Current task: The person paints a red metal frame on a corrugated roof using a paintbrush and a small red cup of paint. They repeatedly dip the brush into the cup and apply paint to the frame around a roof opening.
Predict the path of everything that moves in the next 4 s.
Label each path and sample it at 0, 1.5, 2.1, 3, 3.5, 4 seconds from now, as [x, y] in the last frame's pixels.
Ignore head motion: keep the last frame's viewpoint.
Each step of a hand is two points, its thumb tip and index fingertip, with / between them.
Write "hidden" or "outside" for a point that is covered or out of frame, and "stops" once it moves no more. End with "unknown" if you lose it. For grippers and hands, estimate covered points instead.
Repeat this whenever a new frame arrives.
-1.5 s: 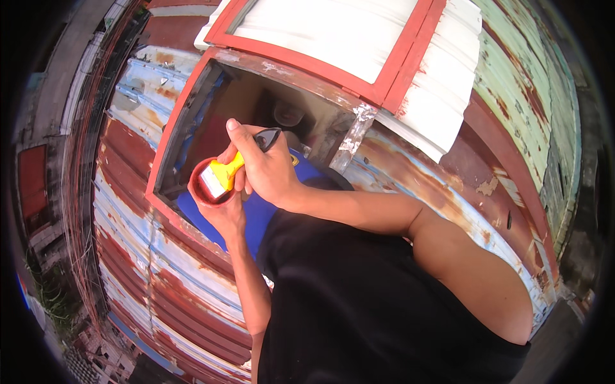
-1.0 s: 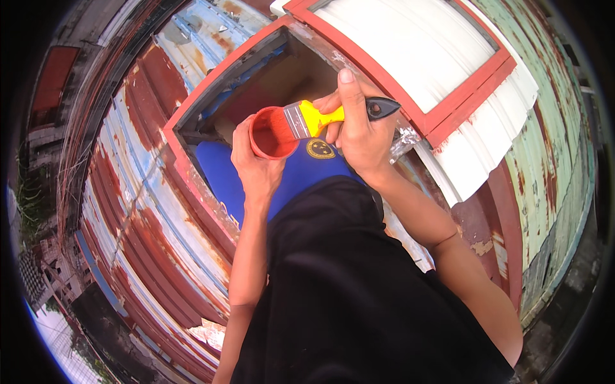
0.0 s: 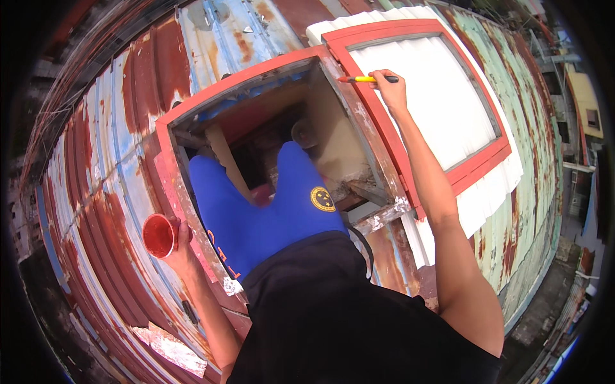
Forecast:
yellow paintbrush with black handle tip: [365, 79] [325, 48] [319, 36] [338, 60] [337, 64] [344, 70]
small red paint cup: [161, 235] [154, 266] [154, 270] [156, 275] [158, 283] [158, 281]
left hand: [185, 223]/[166, 219] [166, 254]/[155, 254] [164, 256]/[152, 256] [167, 261]/[156, 262] [167, 268]/[156, 268] [169, 267]/[157, 267]
right hand: [375, 72]/[370, 73] [322, 39]/[327, 40] [318, 29]/[324, 32] [334, 51]/[342, 54] [337, 58]/[342, 58] [334, 56]/[341, 62]

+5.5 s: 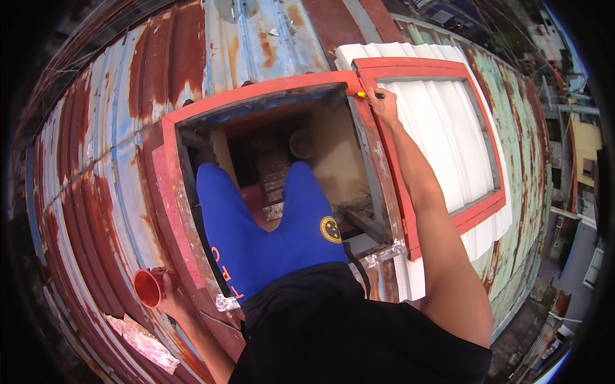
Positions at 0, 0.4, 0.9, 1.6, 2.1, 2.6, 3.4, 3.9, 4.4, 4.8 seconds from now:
yellow paintbrush with black handle tip: [364, 94] [365, 84] [364, 92] [369, 91] [364, 79] [371, 100] [381, 127] [380, 117] [381, 137] [432, 154]
small red paint cup: [152, 287] [153, 285] [152, 292] [153, 297] [155, 299] [153, 294] [155, 308] [156, 307] [165, 290] [255, 238]
left hand: [166, 273]/[152, 270] [167, 271]/[153, 268] [164, 278]/[149, 275] [165, 283]/[154, 280] [168, 287]/[157, 283] [164, 279]/[149, 276] [164, 294]/[150, 290] [165, 293]/[151, 288] [185, 276]/[165, 269] [284, 241]/[255, 222]
right hand: [368, 88]/[369, 94] [366, 71]/[370, 81] [365, 75]/[370, 88] [369, 79]/[375, 93] [365, 62]/[367, 76] [367, 79]/[374, 91] [382, 122]/[383, 119] [381, 121]/[383, 118] [383, 138]/[383, 133] [445, 140]/[435, 148]

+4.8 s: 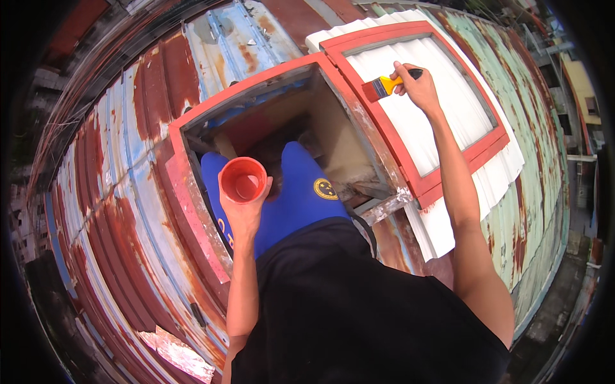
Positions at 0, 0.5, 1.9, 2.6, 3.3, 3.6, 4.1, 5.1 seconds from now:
yellow paintbrush with black handle tip: [390, 84] [332, 160] [433, 145] [386, 114] [373, 102] [378, 111] [394, 132] [414, 178]
small red paint cup: [243, 180] [290, 160] [331, 127] [216, 139] [171, 173] [170, 172] [176, 173] [175, 175]
left hand: [268, 180]/[242, 167] [313, 169]/[281, 142] [354, 138]/[332, 117] [244, 132]/[221, 125] [189, 160]/[170, 156] [188, 161]/[169, 156] [194, 161]/[177, 156] [193, 164]/[176, 159]
right hand: [395, 66]/[393, 79] [353, 122]/[343, 151] [462, 142]/[447, 144] [404, 113]/[393, 114] [385, 98]/[378, 101] [391, 106]/[383, 110] [408, 129]/[400, 132] [427, 175]/[419, 178]

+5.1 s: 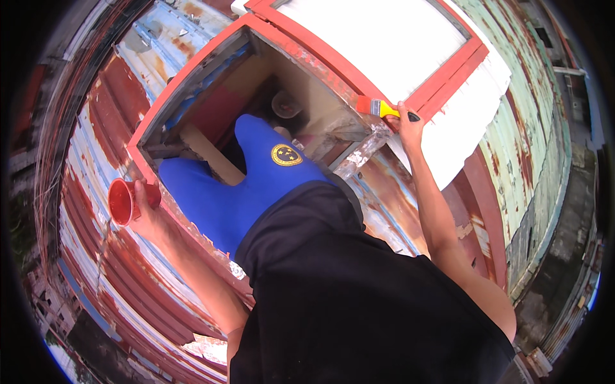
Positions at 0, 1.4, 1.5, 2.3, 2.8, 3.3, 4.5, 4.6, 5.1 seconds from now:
yellow paintbrush with black handle tip: [386, 109] [361, 97] [339, 75] [300, 47] [327, 49] [263, 19] [399, 137] [388, 115] [381, 122]
small red paint cup: [128, 201] [133, 218] [131, 221] [130, 222] [133, 220] [129, 232] [125, 213] stops
left hand: [138, 184]/[126, 184] [139, 201]/[131, 202] [138, 204]/[129, 205] [137, 206]/[127, 208] [141, 202]/[131, 204] [136, 214]/[126, 218] [131, 195]/[123, 195] stops
right hand: [400, 103]/[392, 108] [354, 83]/[365, 89] [331, 65]/[343, 69] [303, 48]/[304, 46] [326, 49]/[329, 48] [264, 19]/[266, 14] [401, 140]/[400, 135] [392, 115]/[393, 111] [384, 119]/[387, 117]

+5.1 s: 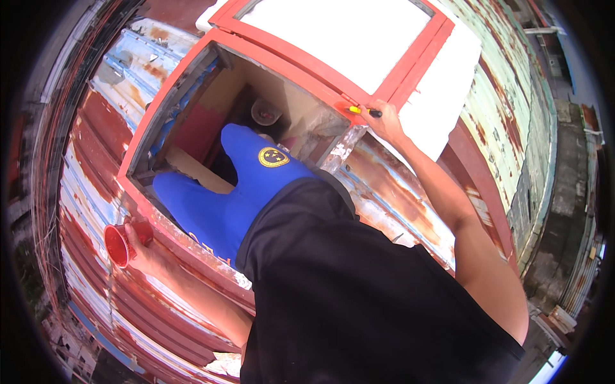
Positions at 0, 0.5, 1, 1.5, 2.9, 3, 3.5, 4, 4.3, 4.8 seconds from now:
yellow paintbrush with black handle tip: [357, 110] [334, 85] [349, 97] [372, 113] [332, 83] [320, 73] [244, 39] [265, 56] [295, 64] [257, 50]
small red paint cup: [124, 243] [122, 252] [125, 254] [125, 243] [124, 250] [126, 252] [131, 272] [133, 268] [132, 267] [132, 274]
left hand: [126, 226]/[119, 226] [125, 232]/[116, 231] [127, 237]/[118, 236] [129, 226]/[120, 228] [127, 232]/[118, 233] [129, 237]/[120, 238] [132, 255]/[127, 260] [134, 252]/[128, 255] [133, 249]/[127, 254] [132, 257]/[128, 262]
right hand: [360, 107]/[362, 105] [337, 74]/[341, 78] [347, 88]/[354, 93] [378, 113]/[380, 112] [329, 78]/[334, 76] [313, 68]/[320, 65] [237, 39]/[244, 31] [264, 53]/[270, 50] [282, 60]/[295, 55] [258, 46]/[263, 45]

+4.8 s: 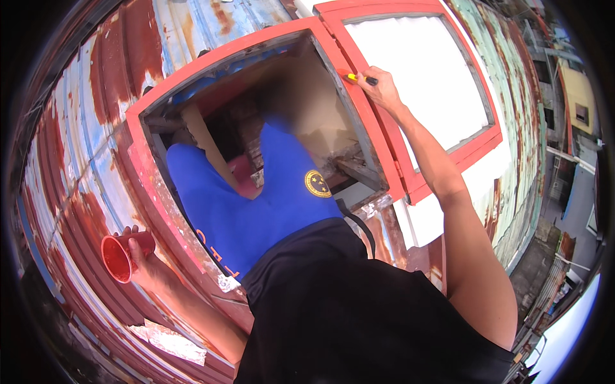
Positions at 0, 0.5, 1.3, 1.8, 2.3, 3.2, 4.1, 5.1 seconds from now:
yellow paintbrush with black handle tip: [356, 78] [370, 111] [385, 121] [338, 22] [340, 31] [141, 171] [146, 170] [137, 136]
small red paint cup: [123, 256] [120, 250] [133, 273] [129, 276] [133, 304] [170, 343] [176, 341] [180, 336]
left hand: [130, 239]/[117, 235] [132, 231]/[116, 225] [140, 255]/[126, 254] [137, 259]/[125, 260] [135, 285]/[125, 287] [165, 330]/[160, 334] [171, 329]/[167, 333] [175, 324]/[171, 328]
right hand: [360, 75]/[363, 77] [369, 99]/[380, 101] [381, 103]/[385, 110] [333, 16]/[326, 12] [336, 20]/[342, 22] [126, 167]/[137, 164] [132, 164]/[141, 161] [125, 130]/[134, 128]

